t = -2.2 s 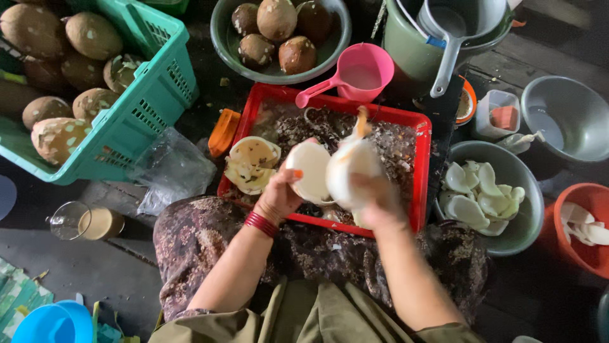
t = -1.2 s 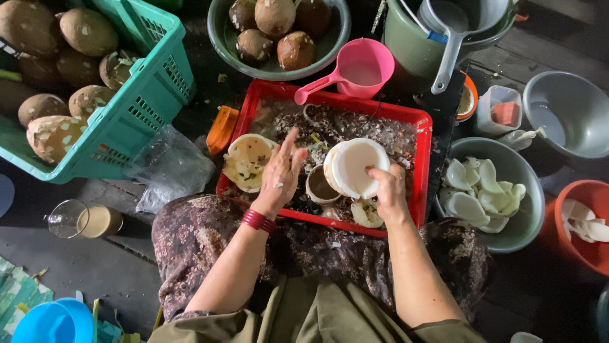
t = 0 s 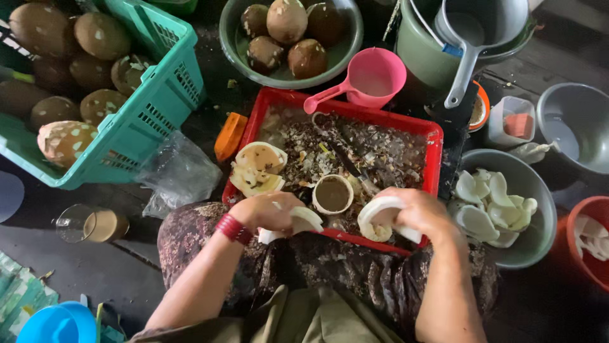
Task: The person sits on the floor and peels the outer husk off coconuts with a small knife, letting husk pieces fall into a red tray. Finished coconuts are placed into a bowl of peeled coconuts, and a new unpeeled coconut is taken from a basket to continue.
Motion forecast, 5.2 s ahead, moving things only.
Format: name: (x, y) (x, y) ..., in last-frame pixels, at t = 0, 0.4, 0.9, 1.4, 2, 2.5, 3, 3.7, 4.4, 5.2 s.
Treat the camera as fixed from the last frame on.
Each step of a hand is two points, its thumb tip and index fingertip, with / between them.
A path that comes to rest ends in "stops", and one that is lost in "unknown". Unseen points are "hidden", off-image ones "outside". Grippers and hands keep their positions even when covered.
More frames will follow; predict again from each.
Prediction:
white coconut flesh piece: (297, 220) (281, 115) (283, 99) (284, 87) (284, 78) (289, 69) (279, 46) (333, 103) (384, 157) outside
white coconut flesh piece: (383, 214) (349, 172) (319, 51) (325, 85) (333, 47) (355, 61) (377, 75) (404, 148) (398, 159) outside
left hand: (289, 232)/(310, 214) (284, 125)/(273, 106) (294, 78)/(290, 78) (278, 79)/(276, 79) (274, 83)/(276, 76) (280, 77)/(287, 66) (279, 55)/(275, 45) (362, 97)/(371, 86) (372, 141)/(389, 140) (317, 145)/(316, 130)
right hand: (397, 220)/(376, 197) (354, 166)/(351, 151) (329, 68)/(333, 37) (323, 69)/(331, 65) (347, 46)/(347, 35) (376, 95)/(377, 87) (386, 73)/(390, 63) (416, 152)/(432, 137) (388, 166)/(396, 147) (544, 159)/(523, 154)

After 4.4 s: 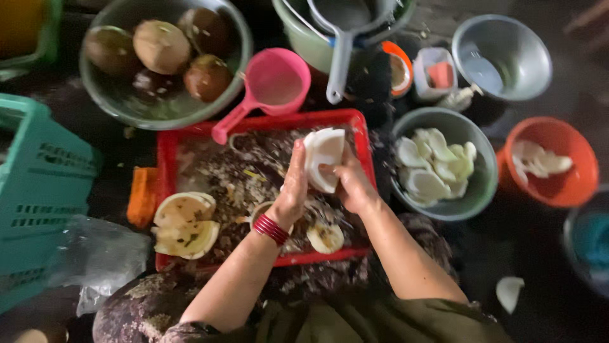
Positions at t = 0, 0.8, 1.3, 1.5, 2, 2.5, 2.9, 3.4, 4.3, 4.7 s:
white coconut flesh piece: (317, 160) (540, 160) hidden hidden hidden hidden hidden hidden hidden hidden
white coconut flesh piece: (330, 158) (562, 165) hidden hidden hidden hidden hidden hidden hidden hidden
reddish-brown coconut: (207, 78) (207, 78) (207, 78) (222, 83) (205, 69) (189, 105) (240, 185) (235, 186) (277, 212) (276, 210)
left hand: (300, 147)/(319, 137) (247, 168)/(243, 150) (199, 170)/(194, 155) (205, 165)/(202, 152) (202, 164)/(198, 151) (189, 147)/(193, 121) (259, 217)/(234, 154) (226, 196)/(224, 162) (298, 238)/(238, 186) (297, 225)/(254, 188)
right hand: (326, 164)/(329, 141) (466, 112)/(448, 110) (238, 104)/(237, 88) (223, 104)/(228, 50) (224, 41)/(216, 49) (218, 117)/(214, 66) (317, 174)/(303, 158) (331, 177)/(325, 161) (334, 192)/(340, 178) (320, 191)/(333, 169)

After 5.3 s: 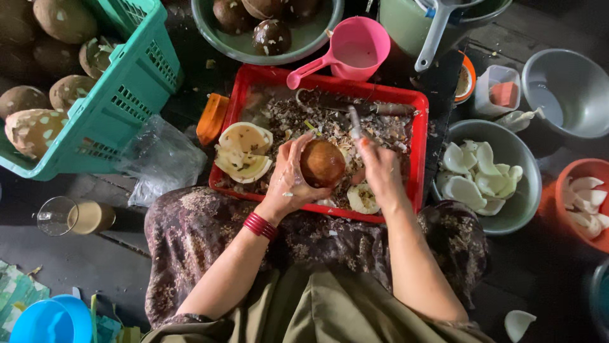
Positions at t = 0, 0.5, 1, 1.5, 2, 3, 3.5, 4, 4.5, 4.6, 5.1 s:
small peeling knife: (357, 129) (348, 134) (338, 139) (338, 135) (341, 148) hidden hidden (339, 128) (337, 139) (349, 131) (335, 142)
left hand: (331, 194)/(308, 134) (335, 177)/(321, 138) (335, 193)/(322, 146) (333, 193)/(328, 146) (334, 188)/(324, 142) (336, 192)/(326, 146) (335, 178)/(325, 139) (337, 197)/(329, 144) (336, 189)/(335, 141) (338, 196)/(330, 143) (336, 183)/(326, 141)
right hand: (356, 148)/(351, 144) (337, 158)/(334, 155) (343, 152)/(333, 155) (344, 152)/(338, 152) (345, 157)/(337, 159) (337, 159)/(336, 154) (334, 156)/(330, 149) (339, 145)/(331, 141) (346, 142)/(339, 142) (348, 147)/(343, 146) (338, 152)/(333, 149)

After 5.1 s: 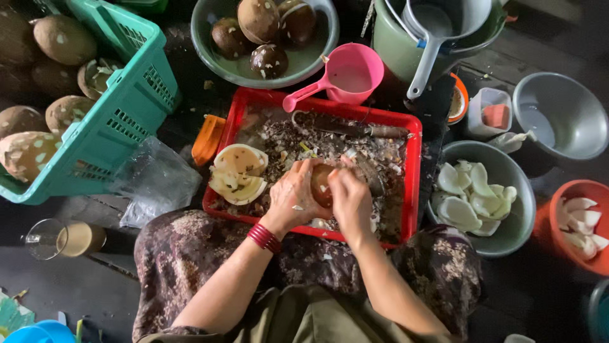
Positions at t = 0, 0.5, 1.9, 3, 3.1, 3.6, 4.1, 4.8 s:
small peeling knife: (330, 163) (310, 170) hidden (333, 148) (328, 165) hidden hidden (340, 164)
right hand: (333, 173)/(328, 169) (335, 180)/(335, 174) (336, 164)/(331, 167) (336, 160)/(328, 170) (333, 170)/(331, 170) (335, 173)/(335, 167) (339, 178)/(336, 173) (339, 161)/(328, 166)

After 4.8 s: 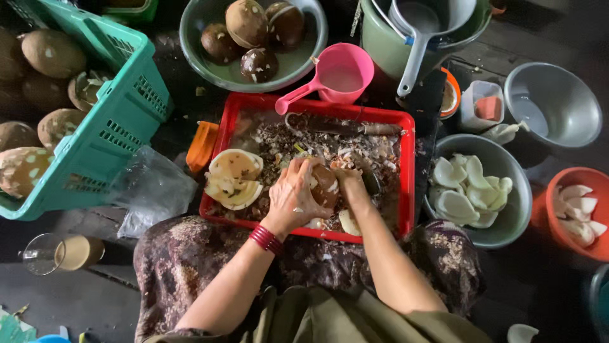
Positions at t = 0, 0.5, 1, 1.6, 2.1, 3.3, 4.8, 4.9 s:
small peeling knife: (336, 164) (327, 160) (339, 151) (330, 159) (328, 147) (303, 155) (309, 165) (329, 147)
left hand: (327, 213)/(316, 163) (325, 201)/(317, 158) (329, 205)/(314, 154) (327, 196)/(318, 159) (324, 211)/(323, 159) (325, 211)/(322, 159) (326, 193)/(322, 156) (323, 211)/(317, 162)
right hand: (334, 161)/(324, 166) (327, 164)/(326, 160) (340, 166)/(332, 164) (327, 174)/(327, 167) (335, 164)/(334, 172) (324, 169)/(326, 160) (332, 170)/(332, 162) (335, 166)/(334, 161)

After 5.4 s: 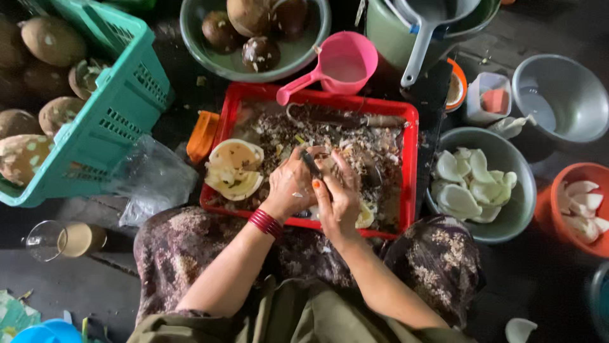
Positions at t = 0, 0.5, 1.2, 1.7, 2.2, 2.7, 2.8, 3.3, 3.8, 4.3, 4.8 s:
small peeling knife: (311, 165) (329, 134) (339, 152) (335, 149) (332, 145) (311, 157) (334, 140) (335, 144) (336, 148) (337, 141) (341, 142)
left hand: (329, 184)/(319, 145) (330, 199)/(323, 154) (335, 200)/(324, 153) (331, 183)/(320, 149) (322, 209)/(321, 155) (330, 182)/(318, 147) (332, 199)/(321, 150) (331, 193)/(322, 149) (335, 191)/(327, 147) (326, 204)/(299, 151) (322, 203)/(309, 146)
right hand: (333, 166)/(329, 159) (332, 157)/(332, 150) (340, 155)/(331, 155) (330, 165)/(328, 156) (337, 158)/(329, 157) (337, 162)/(334, 161) (336, 160)/(330, 161) (329, 161)/(328, 152) (343, 160)/(340, 155) (342, 158)/(334, 154) (339, 162)/(332, 162)

